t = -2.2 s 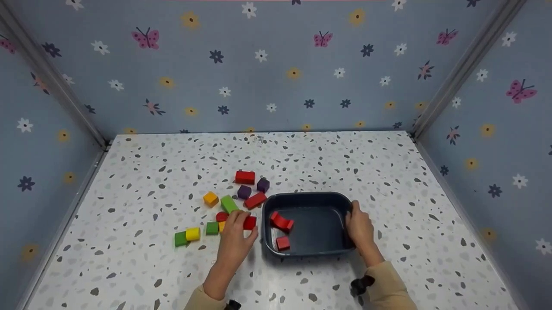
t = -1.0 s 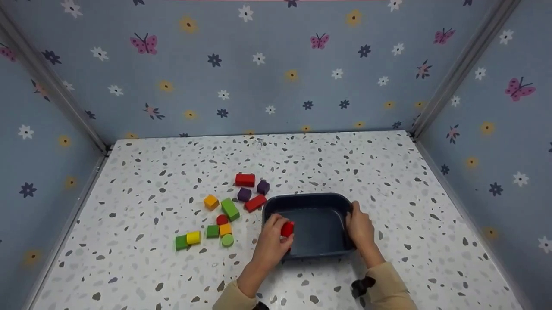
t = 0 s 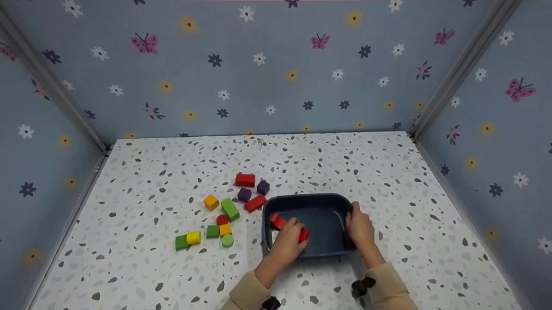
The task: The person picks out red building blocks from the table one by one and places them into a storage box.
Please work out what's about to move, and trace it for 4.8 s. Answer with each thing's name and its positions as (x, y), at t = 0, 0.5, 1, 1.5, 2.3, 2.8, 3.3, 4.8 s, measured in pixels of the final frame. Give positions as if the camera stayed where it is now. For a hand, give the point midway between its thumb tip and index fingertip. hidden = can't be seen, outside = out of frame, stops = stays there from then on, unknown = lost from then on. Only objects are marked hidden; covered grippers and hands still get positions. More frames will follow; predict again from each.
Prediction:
left hand: (300, 229) (300, 232) (297, 237) (297, 239) (295, 236) (295, 237) (295, 236) (279, 208)

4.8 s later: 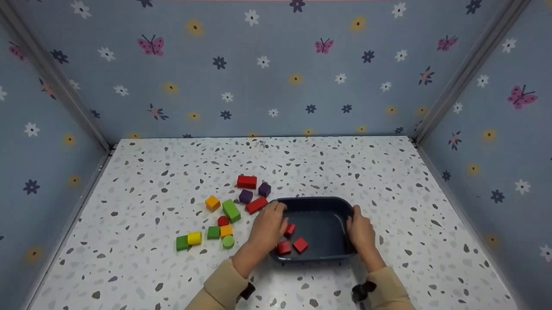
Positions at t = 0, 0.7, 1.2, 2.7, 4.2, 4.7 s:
left hand: (280, 210) (257, 201) (254, 200) (250, 203) stops

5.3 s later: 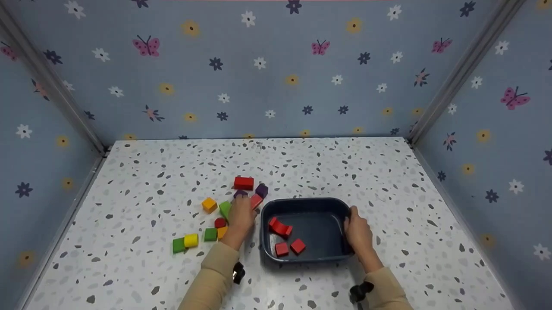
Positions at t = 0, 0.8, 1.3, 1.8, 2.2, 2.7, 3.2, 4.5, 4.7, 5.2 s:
long red rectangular block: (255, 201) (261, 198) (267, 197) (275, 198) (282, 201) (290, 204) (297, 206) (307, 219) (307, 220) (305, 224)
left hand: (247, 201) (251, 200) (256, 199) (264, 200) (271, 202) (279, 205) (285, 206) (295, 217) (295, 218) (293, 222)

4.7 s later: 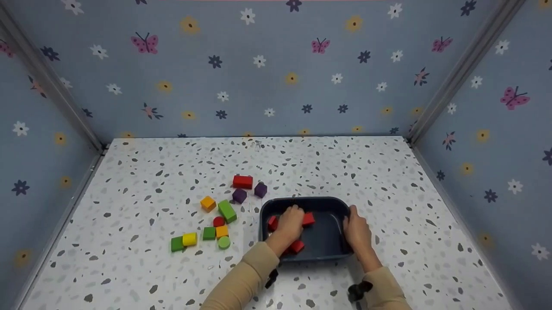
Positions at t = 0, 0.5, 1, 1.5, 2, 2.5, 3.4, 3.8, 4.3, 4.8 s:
left hand: (294, 217) (292, 221) (293, 221) (292, 221) (298, 212) (296, 201) (268, 198) (254, 198) (239, 200) (228, 203)

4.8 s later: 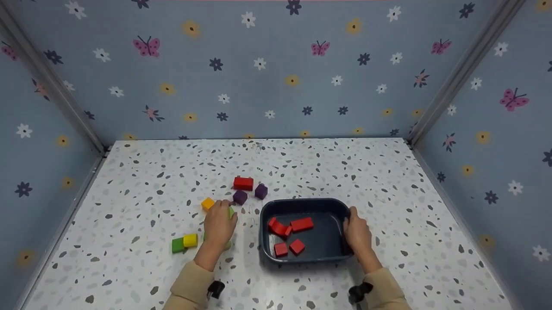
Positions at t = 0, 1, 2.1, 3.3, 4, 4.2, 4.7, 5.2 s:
red cylinder block: (219, 223) (219, 223) (222, 221) (221, 220) (223, 218) (227, 218) (234, 219) (243, 219)
left hand: (228, 205) (215, 210) (216, 217) (218, 217) (220, 214) (224, 213) (231, 213) (241, 213)

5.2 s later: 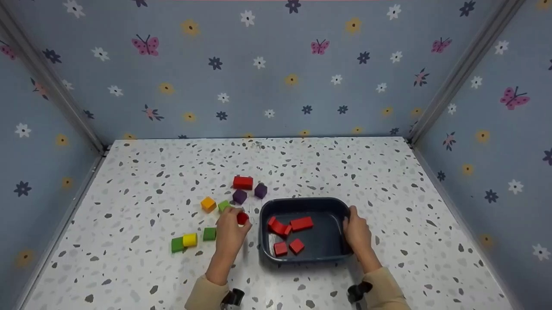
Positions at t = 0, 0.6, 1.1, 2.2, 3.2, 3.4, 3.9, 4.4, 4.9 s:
red cylinder block: (242, 219) (253, 220) (263, 221) (288, 226) (308, 234) (312, 236) hidden hidden hidden
left hand: (240, 212) (252, 213) (261, 215) (285, 219) (303, 229) (305, 231) (305, 237) stops

